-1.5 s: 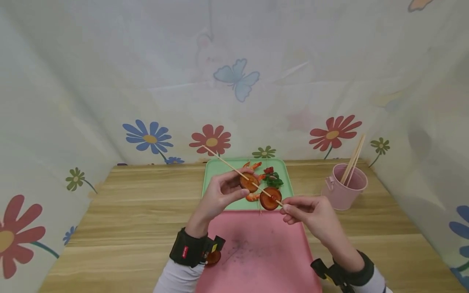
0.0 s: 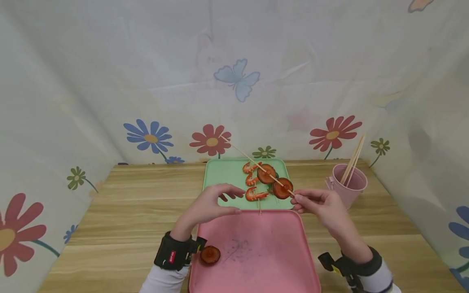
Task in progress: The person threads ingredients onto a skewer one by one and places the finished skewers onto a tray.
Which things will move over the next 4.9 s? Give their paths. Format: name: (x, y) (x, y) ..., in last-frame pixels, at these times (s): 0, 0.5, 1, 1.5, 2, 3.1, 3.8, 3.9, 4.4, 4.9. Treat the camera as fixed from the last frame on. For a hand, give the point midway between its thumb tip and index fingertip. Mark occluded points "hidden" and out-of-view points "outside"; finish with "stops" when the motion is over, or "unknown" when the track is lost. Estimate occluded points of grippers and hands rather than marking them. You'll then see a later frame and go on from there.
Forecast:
wooden skewer: (258, 165) (279, 168) (291, 171) (292, 171) (285, 166) (262, 161) (261, 178) stops
brown mushroom cap: (283, 188) (300, 188) (310, 190) (310, 190) (302, 184) (287, 182) (293, 194) stops
brown mushroom cap: (267, 173) (284, 174) (295, 176) (296, 176) (288, 170) (270, 169) (273, 185) stops
brown mushroom cap: (210, 256) (210, 256) (210, 256) (211, 255) (221, 224) (218, 165) (212, 157) (211, 158) (212, 158) (214, 160)
left hand: (246, 201) (230, 225) (218, 254) (216, 255) (229, 224) (228, 163) (221, 155) (221, 156) (222, 156) (224, 158)
right hand: (296, 194) (312, 195) (321, 197) (322, 197) (314, 191) (300, 188) (307, 198) stops

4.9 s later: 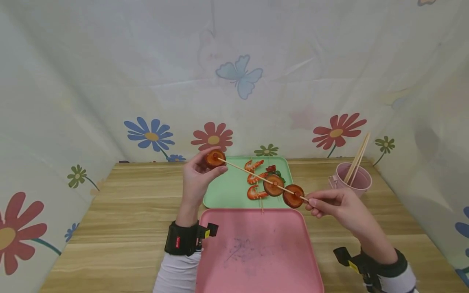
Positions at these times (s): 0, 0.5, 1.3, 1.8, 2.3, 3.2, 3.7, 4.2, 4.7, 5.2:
wooden skewer: (263, 179) (262, 179) (260, 179) (255, 180) (251, 183) (249, 185) (249, 183) (247, 184) (245, 182) (240, 184)
brown mushroom cap: (293, 196) (291, 196) (286, 197) (285, 199) (282, 202) (278, 205) (275, 207) (267, 211) (248, 196) (240, 192)
brown mushroom cap: (274, 186) (271, 185) (268, 186) (266, 187) (263, 191) (259, 192) (257, 192) (253, 193) (243, 180) (238, 180)
brown mushroom cap: (215, 160) (217, 159) (217, 158) (215, 161) (211, 163) (225, 171) (239, 177) (240, 175) (238, 167) (236, 170)
left hand: (225, 157) (227, 157) (221, 154) (218, 156) (217, 160) (234, 169) (244, 173) (243, 168) (216, 162) (191, 178)
right hand: (309, 199) (306, 200) (302, 199) (299, 201) (295, 205) (292, 209) (290, 211) (280, 220) (256, 205) (246, 199)

